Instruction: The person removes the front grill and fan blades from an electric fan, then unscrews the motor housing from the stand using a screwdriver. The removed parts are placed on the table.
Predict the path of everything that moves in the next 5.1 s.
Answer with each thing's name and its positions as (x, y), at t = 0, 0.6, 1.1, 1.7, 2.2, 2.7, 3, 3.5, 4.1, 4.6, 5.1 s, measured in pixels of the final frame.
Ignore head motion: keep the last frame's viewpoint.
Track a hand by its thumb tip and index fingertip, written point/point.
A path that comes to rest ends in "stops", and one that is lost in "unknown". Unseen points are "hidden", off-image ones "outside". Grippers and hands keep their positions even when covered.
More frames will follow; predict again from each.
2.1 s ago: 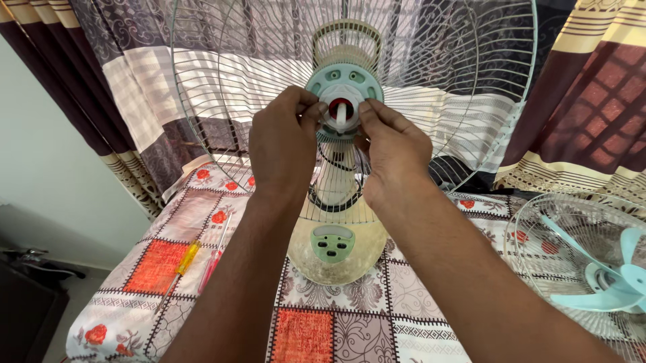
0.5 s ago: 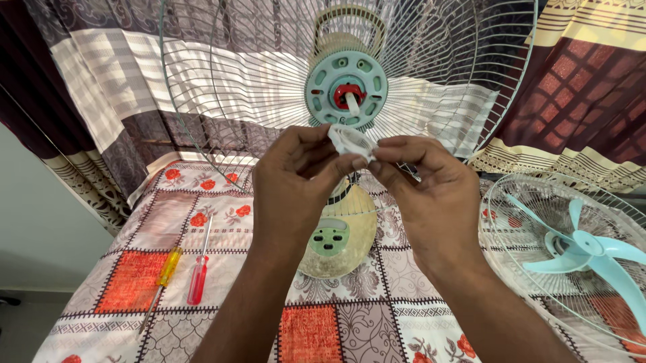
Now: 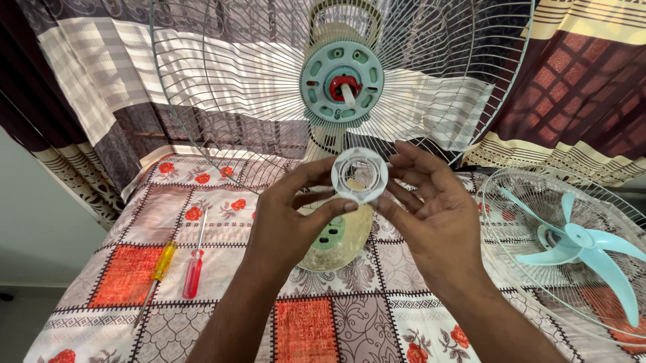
white plastic lock nut: (359, 175) (361, 226) (394, 246) (548, 247) (606, 235) (594, 228) (591, 230) (594, 236) stops
left hand: (355, 207)/(340, 162) (342, 247)/(349, 202) (385, 270)/(384, 227) (542, 264)/(528, 231) (594, 247)/(593, 220) (583, 238)/(586, 216) (581, 241)/(582, 219) (581, 233)/(576, 193) (524, 246)/(505, 219) (397, 188)/(379, 179) (333, 130)/(322, 125)
right hand: (376, 202)/(397, 147) (359, 256)/(371, 204) (393, 277)/(412, 229) (545, 269)/(560, 242) (604, 250)/(620, 240) (592, 242)/(608, 232) (589, 243)/(604, 234) (612, 229)/(645, 218) (549, 209)/(563, 192) (428, 157)/(438, 137) (361, 98)/(375, 82)

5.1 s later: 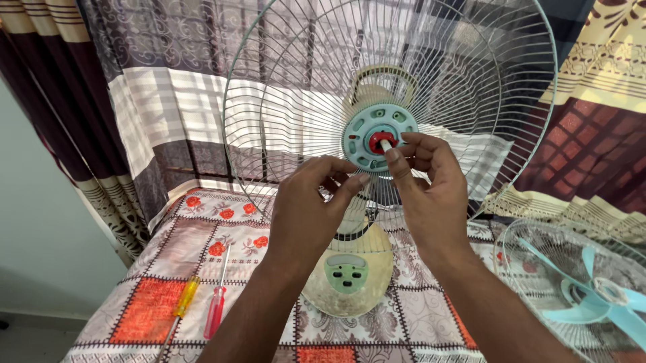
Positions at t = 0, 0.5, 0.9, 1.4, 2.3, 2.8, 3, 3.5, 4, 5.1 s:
rear wire grill with blue ring hub: (380, 138) (380, 138) (380, 138) (380, 138) (380, 138) (378, 137) (377, 135) (380, 133) (381, 137) (456, 222)
left hand: (365, 180)/(353, 175) (355, 181)/(347, 176) (364, 178)/(356, 176) (315, 175)/(307, 175) (188, 131)/(229, 116) (191, 131)/(256, 119) (188, 129)/(264, 117) (192, 115)/(280, 123) (185, 123)/(280, 129) (256, 213)/(337, 213)
right hand: (390, 155)/(400, 140) (375, 152)/(384, 151) (376, 159)/(384, 144) (440, 157)/(468, 143) (569, 130)/(491, 126) (565, 132)/(469, 131) (561, 133)/(467, 131) (568, 129)/(471, 126) (577, 126)/(474, 127) outside/(544, 206)

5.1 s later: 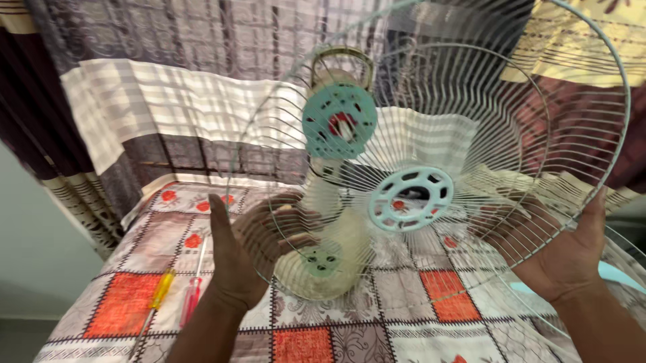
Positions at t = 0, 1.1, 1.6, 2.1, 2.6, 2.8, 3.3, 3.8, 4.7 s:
rear wire grill with blue ring hub: (411, 199) (564, 233) (555, 228) (543, 235) (573, 246) stops
left hand: (208, 196)/(296, 196) (419, 193)/(439, 194) (414, 188)/(421, 189) (429, 197)/(430, 188) (509, 213)/(467, 199) (513, 215)/(480, 210) (520, 216)/(480, 203) (516, 216)/(480, 206) (519, 217)/(473, 204)
right hand: (607, 189)/(499, 181) outside/(641, 271) outside/(636, 251) outside outside outside outside outside outside

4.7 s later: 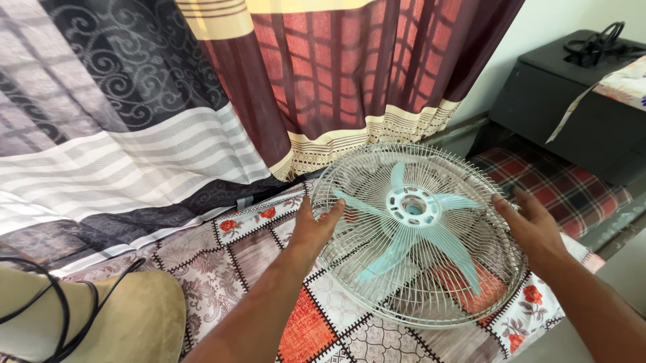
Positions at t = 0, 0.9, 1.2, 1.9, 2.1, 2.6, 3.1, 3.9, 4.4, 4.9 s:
rear wire grill with blue ring hub: (413, 207) (405, 221) stops
beige fan body with motor and stand: (30, 313) (30, 313) (30, 313) (30, 313) (30, 313) (18, 309) (11, 315) outside outside outside
left hand: (345, 203)/(306, 197) outside/(82, 336) outside outside outside outside outside outside outside outside
right hand: (497, 198)/(517, 191) (278, 290)/(291, 237) (146, 357)/(168, 292) outside outside outside outside outside outside outside

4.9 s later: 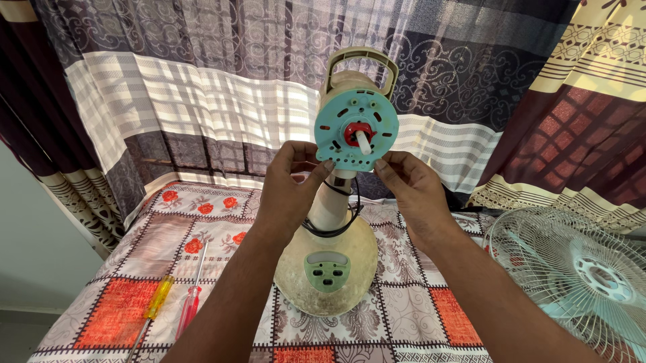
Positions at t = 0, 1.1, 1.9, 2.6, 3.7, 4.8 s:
left hand: (331, 166)/(320, 155) (330, 164)/(320, 154) (329, 163)/(319, 152) (329, 165)/(317, 153) (324, 182)/(312, 157) (322, 185)/(332, 150)
right hand: (379, 164)/(374, 160) (381, 163)/(376, 162) (379, 163)/(377, 158) (381, 163)/(378, 159) (347, 199)/(370, 171) (306, 178)/(339, 166)

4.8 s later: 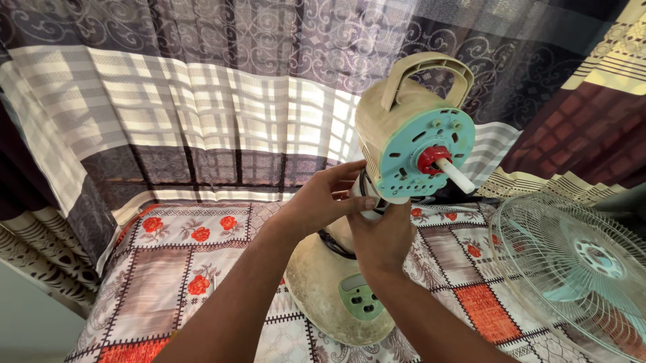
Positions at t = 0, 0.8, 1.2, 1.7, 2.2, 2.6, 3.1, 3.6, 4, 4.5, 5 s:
beige fan body with motor and stand: (368, 202) (404, 205) (405, 224) (410, 229) (395, 234) (384, 242) (388, 245) (366, 237) (368, 235) (395, 240) (395, 240)
red-handled screwdriver: (227, 348) (227, 348) (227, 348) (227, 348) (227, 348) (227, 348) (223, 342) (222, 346) (252, 328) (338, 276) (420, 276)
left hand: (371, 206)/(367, 161) (397, 215)/(373, 186) (410, 240)/(386, 208) (405, 241)/(383, 214) (358, 253)/(343, 239) (236, 349)/(195, 326) (216, 356)/(209, 352) (231, 351)/(197, 349) (263, 330)/(228, 329) (352, 282)/(331, 276) (420, 283)/(408, 275)
right hand: (346, 198)/(382, 180) (389, 220)/(373, 190) (394, 236)/(368, 212) (397, 242)/(370, 214) (374, 267)/(409, 206) (356, 238)/(414, 208) (356, 245)/(396, 210) (365, 256)/(354, 214) (376, 251)/(346, 216) (395, 255)/(390, 205) (425, 311)/(438, 282)

